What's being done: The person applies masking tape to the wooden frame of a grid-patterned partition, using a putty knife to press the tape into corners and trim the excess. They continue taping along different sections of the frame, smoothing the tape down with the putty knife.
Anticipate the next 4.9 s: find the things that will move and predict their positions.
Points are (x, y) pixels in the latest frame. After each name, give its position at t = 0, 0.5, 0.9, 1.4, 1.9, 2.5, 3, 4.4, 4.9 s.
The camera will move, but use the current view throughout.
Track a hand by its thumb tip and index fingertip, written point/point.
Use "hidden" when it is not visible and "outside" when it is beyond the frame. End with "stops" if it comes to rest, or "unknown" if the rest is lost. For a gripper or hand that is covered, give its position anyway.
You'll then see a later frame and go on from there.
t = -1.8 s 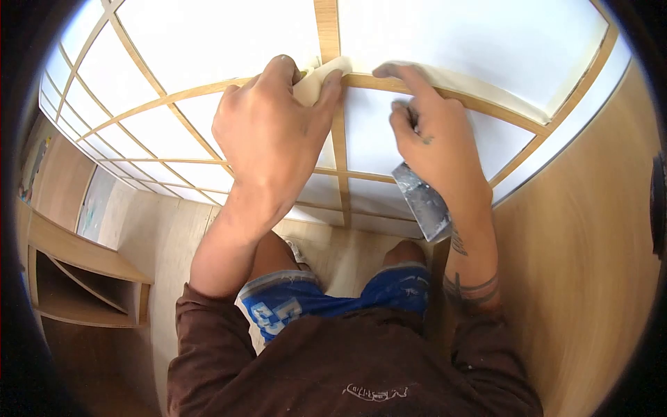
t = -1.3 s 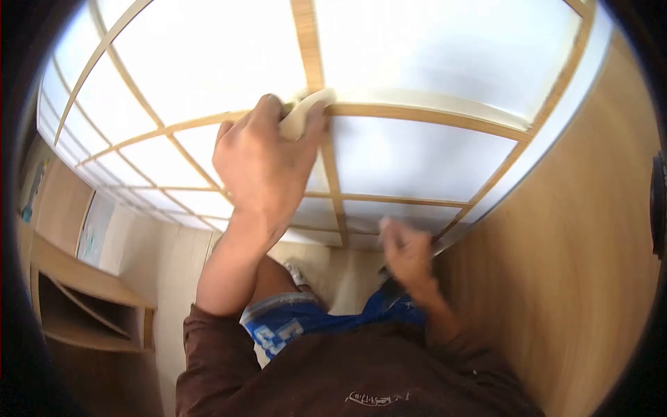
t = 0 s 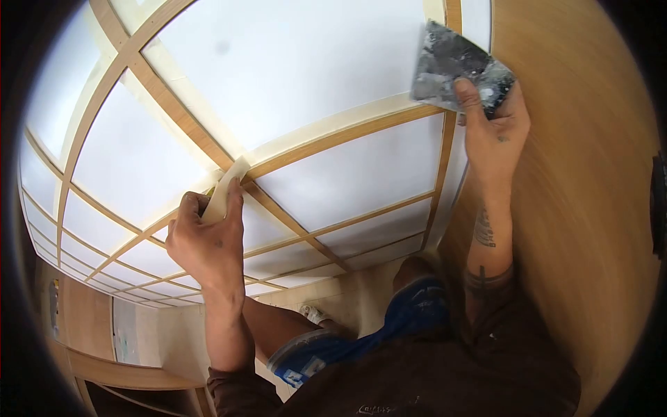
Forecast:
roll of masking tape: (222, 195) (220, 194) (219, 194) (220, 193) (225, 191) (176, 220) (124, 255) (290, 321) (305, 267)
metal putty knife: (459, 73) (486, 75) (472, 73) (289, 125) (247, 143) (251, 136) (258, 126) (316, 262) (349, 283)
left hand: (232, 183)/(214, 209) (229, 182)/(210, 211) (232, 180)/(211, 207) (231, 184)/(210, 205) (237, 181)/(212, 203) (234, 187)/(216, 199) (123, 247)/(124, 264) (292, 308)/(293, 318) (305, 276)/(301, 275)
right hand: (462, 76)/(472, 68) (483, 80)/(492, 71) (466, 78)/(482, 65) (289, 146)/(307, 132) (252, 156)/(266, 141) (251, 156)/(269, 118) (261, 152)/(283, 107) (322, 253)/(319, 247) (349, 274)/(344, 263)

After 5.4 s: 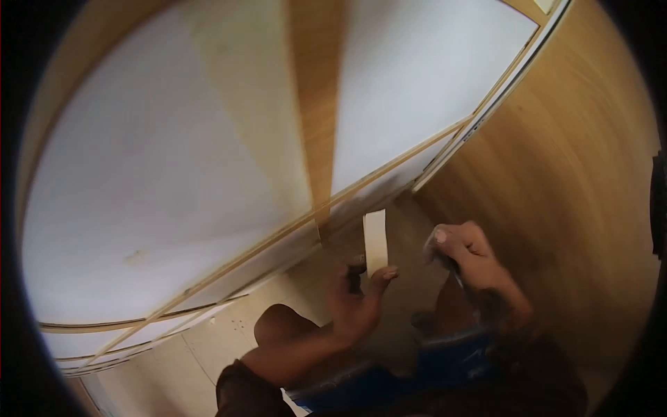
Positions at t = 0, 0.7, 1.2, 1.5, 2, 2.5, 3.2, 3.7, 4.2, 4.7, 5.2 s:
roll of masking tape: (375, 246) (359, 296) (402, 284) (422, 283) (443, 216) (403, 233) (396, 238) (383, 237) stops
metal putty knife: (459, 276) (457, 276) (460, 310) (474, 312) (529, 236) (495, 210) (441, 190) (431, 185) (446, 192) (434, 186) (435, 188)
left hand: (387, 271)/(369, 261) (395, 320)/(359, 310) (421, 295)/(392, 293) (434, 300)/(412, 293) (434, 265)/(440, 243) (421, 239)/(412, 229) (410, 250)/(404, 230) (400, 247)/(394, 228) (400, 250)/(396, 231) (403, 250)/(397, 224) (399, 246)/(395, 223)
right hand: (436, 231)/(431, 261) (428, 212)/(414, 226) (418, 272)/(398, 256) (442, 257)/(435, 239) (502, 126)/(457, 80) (500, 30)/(463, 18) (424, 7)/outside (430, 3)/outside (439, 14)/outside outside (439, 4)/outside

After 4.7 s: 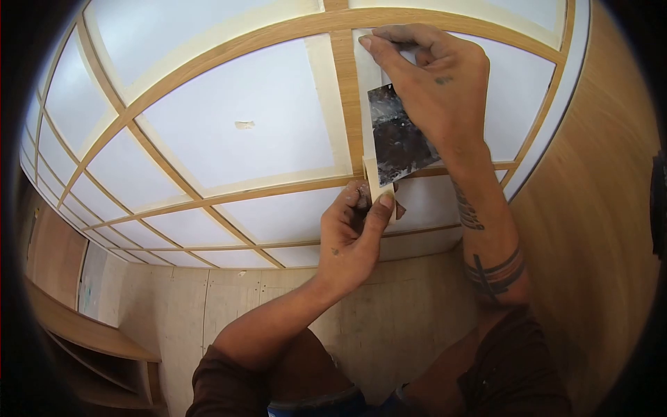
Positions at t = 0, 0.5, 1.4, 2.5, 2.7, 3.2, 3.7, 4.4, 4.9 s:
roll of masking tape: (378, 190) (380, 188) (381, 190) (380, 175) (379, 178) (382, 184) (392, 199) (389, 203) (380, 181)
metal putty knife: (398, 136) (396, 134) (399, 134) (412, 196) (407, 210) (446, 174) (415, 77) (401, 76) (406, 86)
left hand: (386, 195)/(393, 185) (385, 193)/(392, 185) (389, 192)/(393, 188) (385, 190)/(384, 186) (408, 194)/(394, 176) (404, 197)/(389, 188) (397, 225)/(401, 216) (396, 219)/(399, 220) (389, 188)/(390, 196)
right hand: (369, 38)/(380, 30) (376, 41)/(382, 34) (375, 35)/(390, 43) (378, 104)/(410, 148) (367, 130)/(403, 157) (453, 201)/(440, 167) (473, 104)/(413, 57) (449, 105)/(384, 58) (439, 117)/(382, 71)

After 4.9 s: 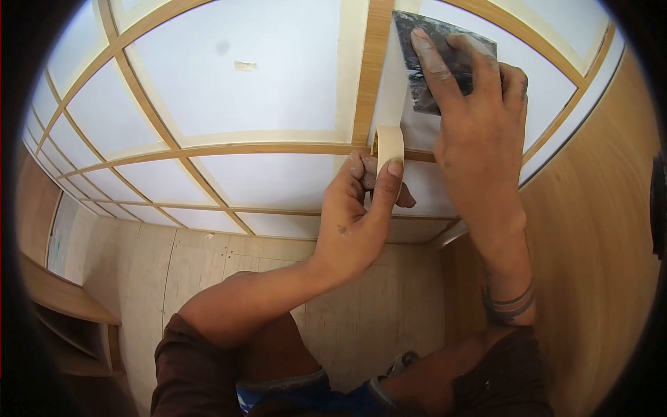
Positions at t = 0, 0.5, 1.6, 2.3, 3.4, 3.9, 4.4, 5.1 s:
roll of masking tape: (388, 154) (391, 158) (388, 171) (378, 176) (379, 190) (378, 183) (374, 179) (375, 188)
metal putty knife: (440, 60) (433, 83) (420, 122) (414, 133) (408, 155) (405, 162) (406, 159) (397, 170)
left hand: (397, 163)/(395, 173) (391, 172)/(400, 174) (396, 188)/(400, 165) (380, 164)/(385, 181) (374, 162)/(379, 177) (373, 185)/(390, 189) (380, 186)/(389, 179) (389, 204)/(385, 184)
right hand: (464, 102)/(420, 38) (443, 126)/(413, 60) (421, 157)/(408, 103) (420, 169)/(408, 109) (400, 193)/(393, 136) (405, 200)/(396, 143) (403, 195)/(391, 142) (409, 197)/(392, 154)

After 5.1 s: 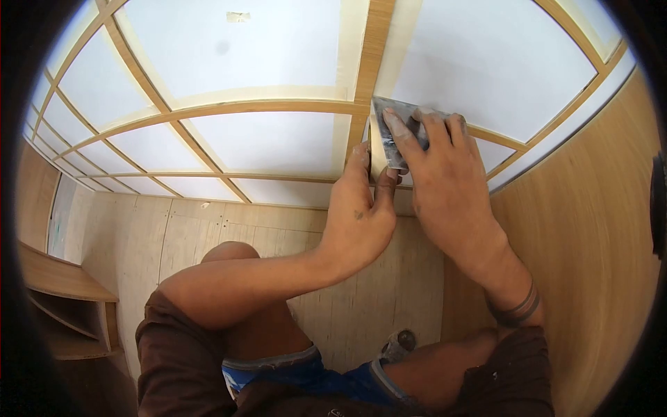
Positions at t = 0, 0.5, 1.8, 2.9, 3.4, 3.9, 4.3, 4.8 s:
metal putty knife: (402, 130) (398, 134) (399, 107) (401, 100) (441, 47) (405, 128) (396, 127) (396, 127)
left hand: (392, 167)/(388, 146) (385, 158)/(388, 143) (398, 158)/(398, 157) (393, 152)/(393, 153) (391, 151)/(394, 153) (390, 158)/(391, 147) (393, 162)/(390, 149) (402, 161)/(393, 147)
right hand: (415, 161)/(398, 112) (425, 164)/(395, 117) (424, 134)/(416, 92) (422, 113)/(416, 88) (480, 91)/(448, 44) (409, 159)/(395, 122) (413, 155)/(401, 126) (415, 150)/(405, 126)

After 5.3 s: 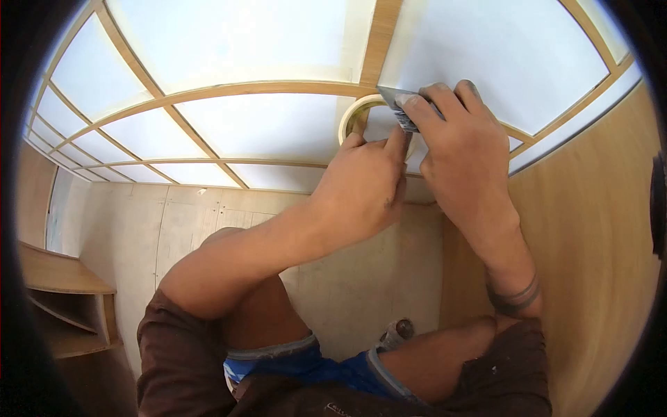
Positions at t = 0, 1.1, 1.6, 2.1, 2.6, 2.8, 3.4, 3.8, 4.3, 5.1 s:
roll of masking tape: (365, 120) (383, 126) (385, 126) (382, 125) (381, 127) (381, 127) (382, 125) (380, 125) (380, 125) (416, 242)
left hand: (397, 161)/(395, 131) (402, 134)/(401, 140) (401, 134)/(399, 140) (398, 134)/(395, 146) (399, 135)/(395, 145) (400, 135)/(396, 145) (400, 134)/(398, 148) (400, 133)/(396, 149) (401, 134)/(395, 150) (421, 265)/(413, 262)
right hand: (426, 131)/(414, 105) (423, 122)/(417, 98) (417, 125)/(416, 103) (413, 129)/(414, 108) (415, 129)/(411, 108) (414, 129)/(412, 108) (434, 139)/(423, 109) (424, 138)/(411, 105) (418, 135)/(410, 106) (419, 122)/(419, 111)

